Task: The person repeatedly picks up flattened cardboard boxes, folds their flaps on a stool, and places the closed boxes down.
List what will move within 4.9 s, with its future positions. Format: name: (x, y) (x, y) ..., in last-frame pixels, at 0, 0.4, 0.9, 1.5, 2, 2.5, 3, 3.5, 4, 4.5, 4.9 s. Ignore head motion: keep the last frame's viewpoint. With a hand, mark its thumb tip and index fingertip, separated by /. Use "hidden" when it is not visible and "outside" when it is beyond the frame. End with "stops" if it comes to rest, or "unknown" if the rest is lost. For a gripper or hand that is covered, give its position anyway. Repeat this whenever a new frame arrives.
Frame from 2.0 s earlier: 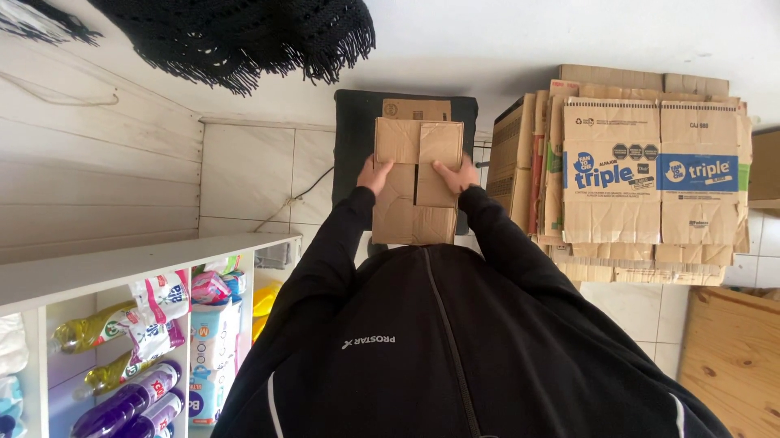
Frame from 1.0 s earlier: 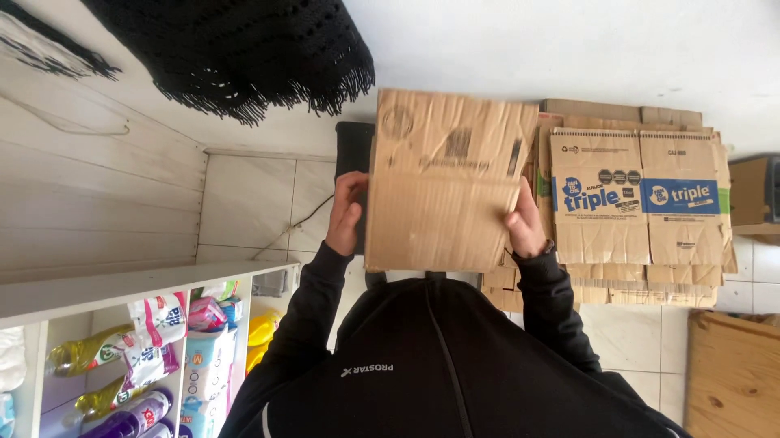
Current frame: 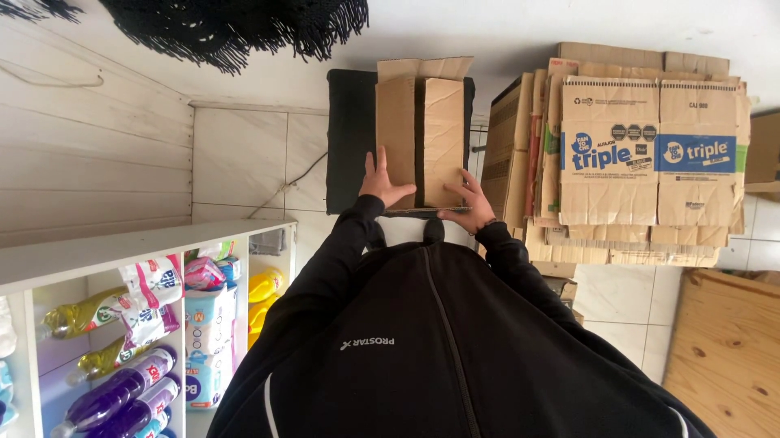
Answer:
plain brown cardboard box: (419, 142) (419, 139) (415, 144) (412, 143) (402, 139) (406, 144) (410, 149) stops
left hand: (417, 188)/(379, 146) (401, 183)/(380, 143) (375, 183)/(366, 146) (411, 191)/(404, 161) (397, 189)/(397, 164) (411, 190)/(392, 162) (414, 155)/(399, 144) (437, 92)/(450, 75) (417, 115)/(417, 108) (410, 119)/(414, 111) (407, 124)/(412, 116)
right hand: (436, 215)/(444, 184) (441, 204)/(443, 192) (445, 190)/(452, 172) (427, 162)/(441, 130) (401, 131)/(426, 83) (406, 130)/(435, 84) (432, 133)/(447, 92) (437, 136)/(454, 94) (438, 140)/(440, 99) (442, 141)/(438, 97) (450, 139)/(440, 94)

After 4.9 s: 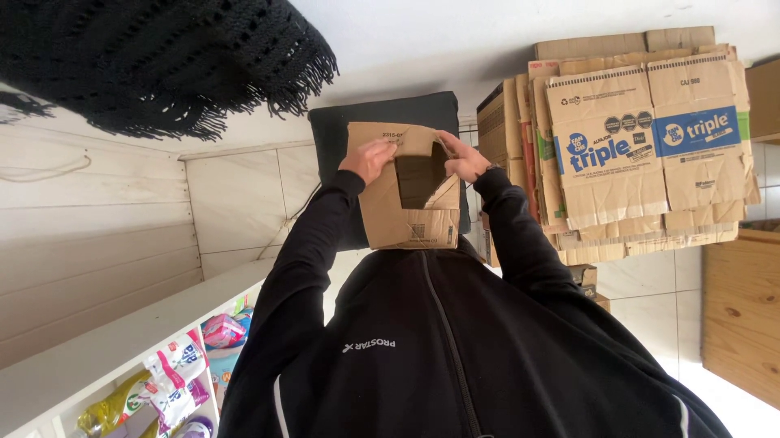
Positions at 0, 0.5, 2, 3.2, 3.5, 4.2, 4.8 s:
plain brown cardboard box: (408, 185) (405, 182) (422, 171) (522, 306) (550, 388) outside outside
left hand: (395, 155)/(398, 146) (396, 165)/(402, 161) (357, 208)/(354, 177) (448, 248)/(464, 230) (502, 310)/(517, 295) outside outside
right hand: (441, 171)/(422, 126) (410, 157)/(441, 122) (479, 198)/(471, 156) (541, 391)/(569, 333) outside/(582, 429) outside outside

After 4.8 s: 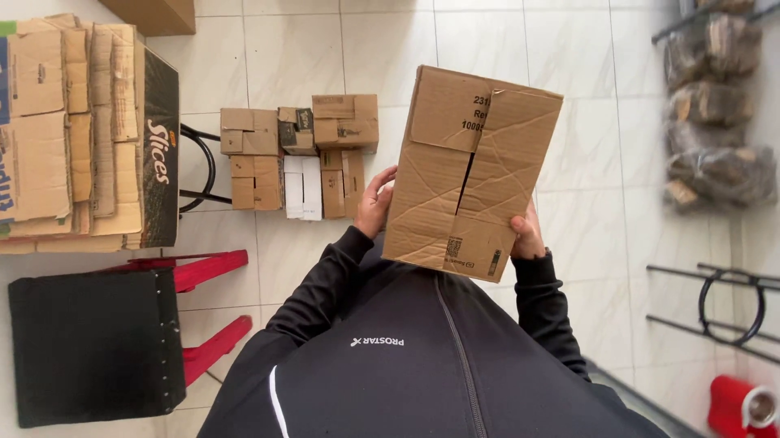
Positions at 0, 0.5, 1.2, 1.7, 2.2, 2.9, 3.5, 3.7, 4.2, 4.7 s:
plain brown cardboard box: (470, 173) (380, 14) (263, 78) (286, 201) (313, 190) (311, 186) stops
left hand: (389, 184)/(395, 164) (337, 155)/(304, 124) (281, 180)/(246, 193) (292, 258)/(280, 258) (300, 224)/(293, 227) (306, 215)/(299, 221) (308, 213)/(300, 219) (307, 215)/(300, 221) (329, 196)/(323, 203) (370, 138)/(342, 141)
right hand: (509, 215)/(511, 171) (442, 59)/(416, 33) (335, 34)/(299, 29) (309, 141)/(290, 136) (330, 161)/(326, 152) (327, 157)/(320, 148) (328, 155)/(320, 146) (328, 155)/(320, 145) (347, 155)/(339, 147) (360, 117)/(348, 114)

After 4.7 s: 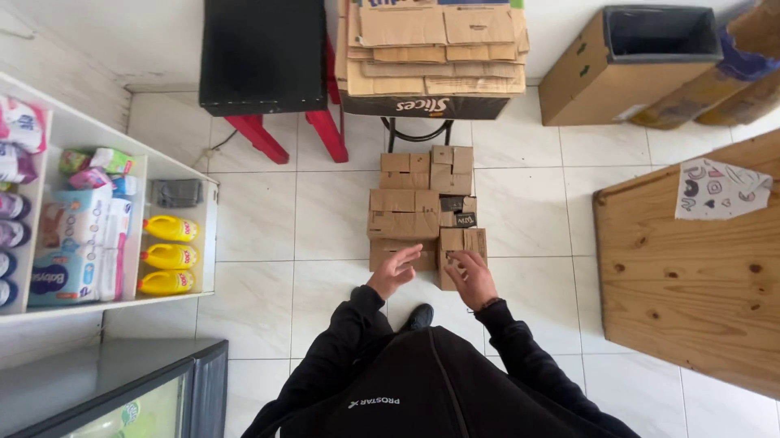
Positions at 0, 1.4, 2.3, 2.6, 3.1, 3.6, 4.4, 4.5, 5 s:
cardboard box with blue triple logo: (436, 23) (436, 23) (436, 23) (442, 11) (418, 4) (387, 41) (265, 4) (255, 2) (241, 24)
left hand: (418, 274)/(422, 246) (268, 132)/(289, 127) (357, 1)/(357, 5) (376, 1)/(367, 13) outside (290, 28)/(293, 27) outside outside outside
right hand: (445, 265)/(449, 254) (298, 139)/(295, 137) (369, 68)/(372, 67) (360, 55)/(364, 54) (382, 48)/(387, 47) outside outside outside outside

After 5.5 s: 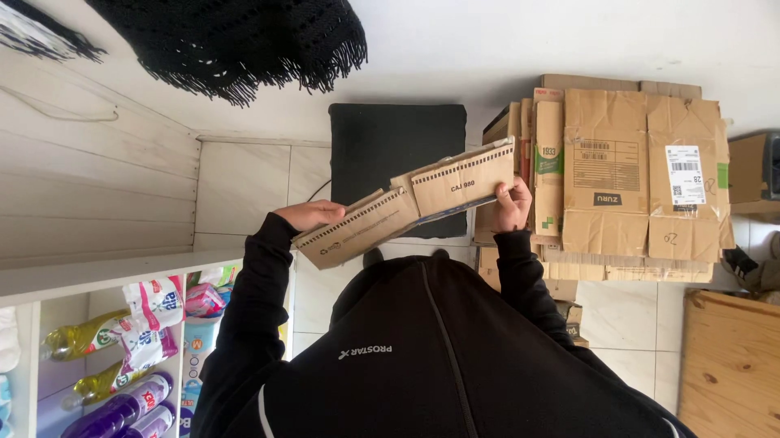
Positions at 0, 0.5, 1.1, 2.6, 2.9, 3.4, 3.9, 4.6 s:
cardboard box with blue triple logo: (409, 204) (423, 197) (416, 192) (407, 178) (405, 186) (412, 183) (417, 174) (422, 165)
left hand: (344, 209)/(357, 217) (373, 203)/(358, 221) (370, 192)/(358, 209) (369, 186)/(364, 196) (366, 189)/(363, 196) (364, 194)/(361, 199) (371, 194)/(361, 186) (388, 218)/(386, 165)
right hand: (504, 180)/(503, 189) (493, 172)/(507, 162) (450, 191)/(477, 156) (454, 172)/(479, 138) (432, 238)/(436, 209) (462, 220)/(441, 215) (440, 208)/(457, 197) (423, 199)/(426, 135)

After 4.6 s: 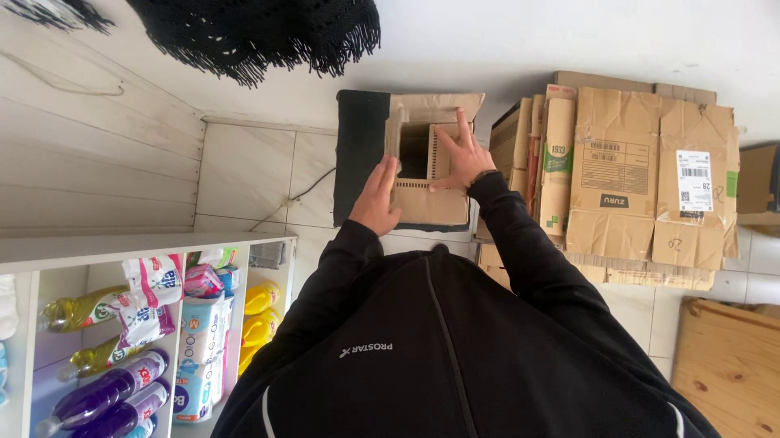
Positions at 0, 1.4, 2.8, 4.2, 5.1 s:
cardboard box with blue triple logo: (430, 158) (430, 185) (439, 191) (426, 175) (419, 173)
left hand: (392, 209)/(394, 156) (409, 170)/(416, 163) (400, 164)/(407, 147) (404, 193)/(388, 186) (379, 175)/(377, 180)
right hand: (429, 193)/(436, 127) (439, 169)/(453, 142) (445, 165)/(476, 140) (440, 225)/(465, 182) (443, 234)/(449, 228)

